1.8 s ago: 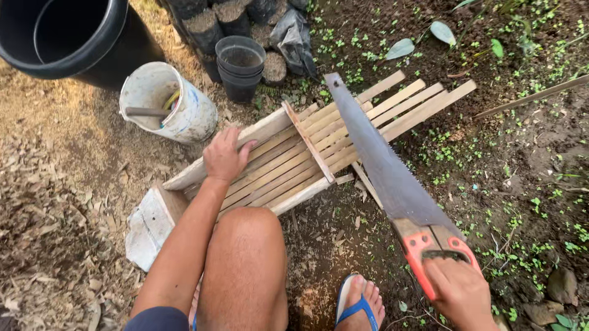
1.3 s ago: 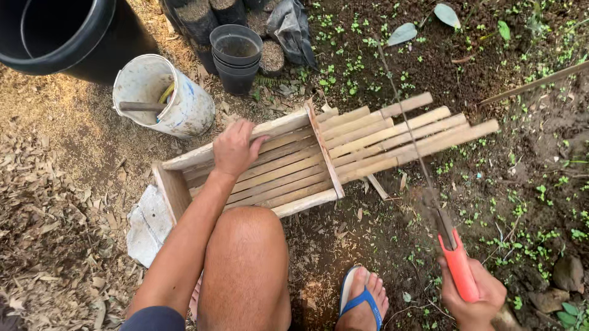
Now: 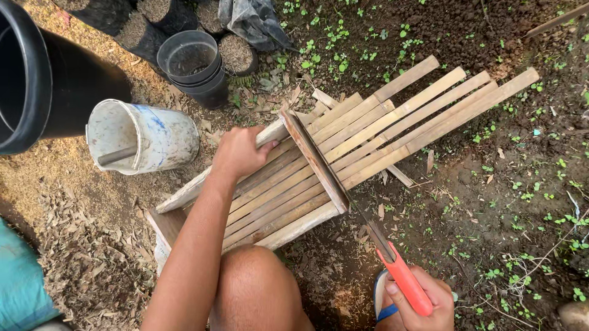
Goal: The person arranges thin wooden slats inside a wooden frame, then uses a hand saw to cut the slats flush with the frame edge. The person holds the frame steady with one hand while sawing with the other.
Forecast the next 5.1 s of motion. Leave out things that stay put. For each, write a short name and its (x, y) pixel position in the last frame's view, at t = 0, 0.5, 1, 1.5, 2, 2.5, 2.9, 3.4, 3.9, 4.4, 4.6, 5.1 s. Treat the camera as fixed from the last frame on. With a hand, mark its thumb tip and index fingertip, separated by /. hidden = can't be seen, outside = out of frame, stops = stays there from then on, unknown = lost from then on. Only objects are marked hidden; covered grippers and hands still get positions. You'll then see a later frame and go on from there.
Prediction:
hand saw with orange handle: (372, 228) (370, 231) (344, 219) (368, 216) (371, 221) (365, 207) (368, 206) (367, 225) (373, 211) (371, 212) (373, 217) (374, 225)
left hand: (277, 145)/(267, 135) (277, 143)/(266, 134) (270, 136)/(265, 125) (271, 136)/(262, 127) (276, 137)/(267, 125) (270, 137)/(267, 126) (269, 139)/(264, 125) (275, 144)/(270, 127) (281, 140)/(272, 117) (310, 170)/(294, 147) stops
right hand: (390, 284)/(394, 271) (382, 288)/(385, 275) (368, 283)/(373, 267) (393, 276)/(395, 266) (394, 278)/(396, 269) (394, 258)/(395, 246) (394, 260)/(394, 243) (392, 270)/(391, 255) (394, 262)/(393, 248) (397, 261)/(398, 241) (396, 270)/(396, 255) (402, 289)/(400, 271)

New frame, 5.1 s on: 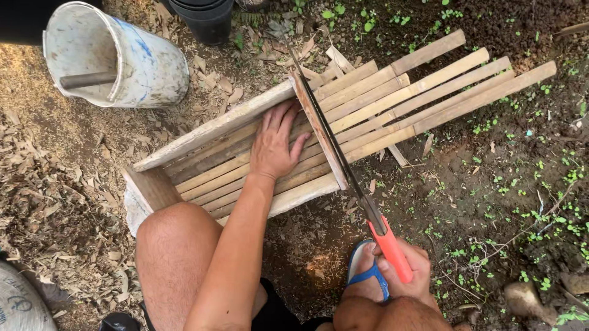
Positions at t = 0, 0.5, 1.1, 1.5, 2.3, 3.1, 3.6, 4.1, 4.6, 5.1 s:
hand saw with orange handle: (363, 199) (359, 201) (358, 190) (359, 193) (355, 182) (334, 165) (355, 189) (329, 156) (356, 189) (335, 145)
wooden frame with bamboo slats: (294, 149) (291, 148) (290, 143) (284, 143) (290, 142) (279, 143) (281, 143) (278, 140) (272, 143) (286, 138)
left hand: (307, 134)/(296, 106) (306, 132)/(295, 104) (304, 129)/(294, 103) (298, 126)/(286, 102) (303, 124)/(293, 99) (295, 125)/(285, 104) (296, 123)/(285, 102) (294, 125)/(284, 104) (289, 127)/(277, 104) (298, 123)/(285, 102)
right hand: (380, 259)/(379, 243) (372, 256)/(370, 242) (378, 244)/(374, 224) (382, 268)/(380, 248) (376, 252)/(379, 239) (357, 231)/(360, 223) (373, 246)/(371, 237) (360, 231)/(366, 232) (365, 237)/(364, 225) (368, 218)/(372, 226)

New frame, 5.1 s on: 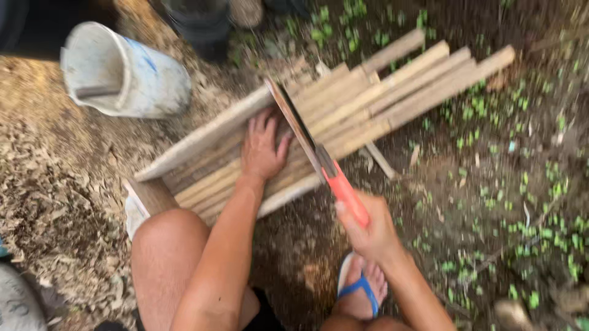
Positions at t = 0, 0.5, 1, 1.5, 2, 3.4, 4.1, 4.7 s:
hand saw with orange handle: (321, 154) (359, 193) (319, 160) (341, 195) (315, 162) (316, 168) (340, 196) (312, 162)
right hand: (351, 225)/(356, 233) (372, 235)/(374, 242) (352, 226)/(357, 232) (353, 239)/(353, 236) (343, 232)/(349, 236) (343, 238)/(347, 241) (353, 245)/(345, 231) (336, 233)/(346, 241)

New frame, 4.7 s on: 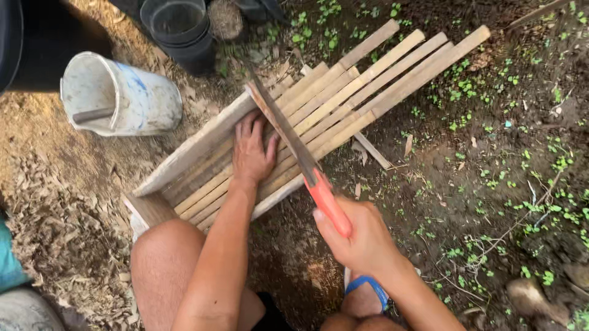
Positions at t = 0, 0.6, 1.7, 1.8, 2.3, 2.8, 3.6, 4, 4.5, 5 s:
hand saw with orange handle: (302, 158) (310, 151) (322, 178) (331, 183) (300, 158) (318, 180) (299, 158) (319, 186) (306, 159) (341, 193)
wooden frame with bamboo slats: (263, 154) (274, 148) (267, 154) (266, 154) (260, 156) (261, 153) (261, 154) (262, 155) (260, 155) (271, 152)
right hand: (331, 226)/(343, 234) (344, 214)/(351, 223) (340, 226)/(346, 230) (346, 231)/(348, 237) (322, 220)/(336, 230) (334, 232)/(347, 239) (320, 225)/(330, 226) (327, 238)/(331, 236) (336, 230)/(347, 239) (355, 237)/(356, 238)

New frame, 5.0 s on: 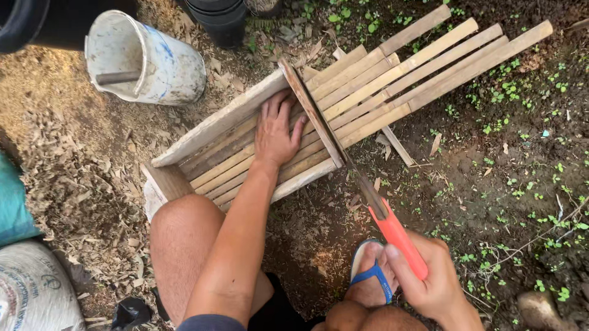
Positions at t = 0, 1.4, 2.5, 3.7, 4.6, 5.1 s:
hand saw with orange handle: (364, 187) (351, 185) (335, 151) (374, 197) (332, 156) (345, 174)
wooden frame with bamboo slats: (291, 136) (282, 135) (285, 135) (289, 134) (278, 137) (278, 137)
right hand: (373, 232)/(373, 234) (363, 231)/(364, 239) (363, 215)/(368, 227) (377, 237)/(376, 232) (357, 223)/(361, 229) (360, 224)/(362, 221)

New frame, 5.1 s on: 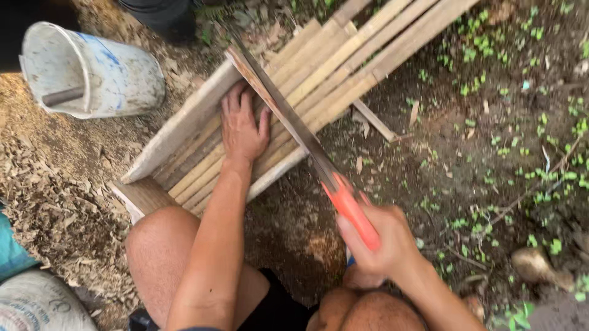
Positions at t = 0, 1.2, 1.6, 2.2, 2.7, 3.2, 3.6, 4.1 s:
hand saw with orange handle: (318, 162) (323, 165) (332, 171) (324, 168) (297, 130) (345, 160) (331, 167) (289, 124)
wooden frame with bamboo slats: (253, 131) (254, 129) (253, 127) (248, 128) (252, 122) (269, 122) (264, 125) (254, 126)
left hand: (267, 107)/(251, 89) (268, 107)/(251, 87) (266, 107)/(251, 86) (263, 109)/(248, 88) (265, 108)/(251, 86) (278, 103)/(262, 82) (274, 105)/(258, 86) (267, 107)/(252, 86)
right hand: (339, 211)/(343, 207) (340, 216)/(345, 221) (340, 221)/(345, 227) (337, 221)/(339, 222) (326, 200)/(337, 209) (363, 206)/(362, 212) (341, 208)/(346, 220) (317, 198)/(329, 202)

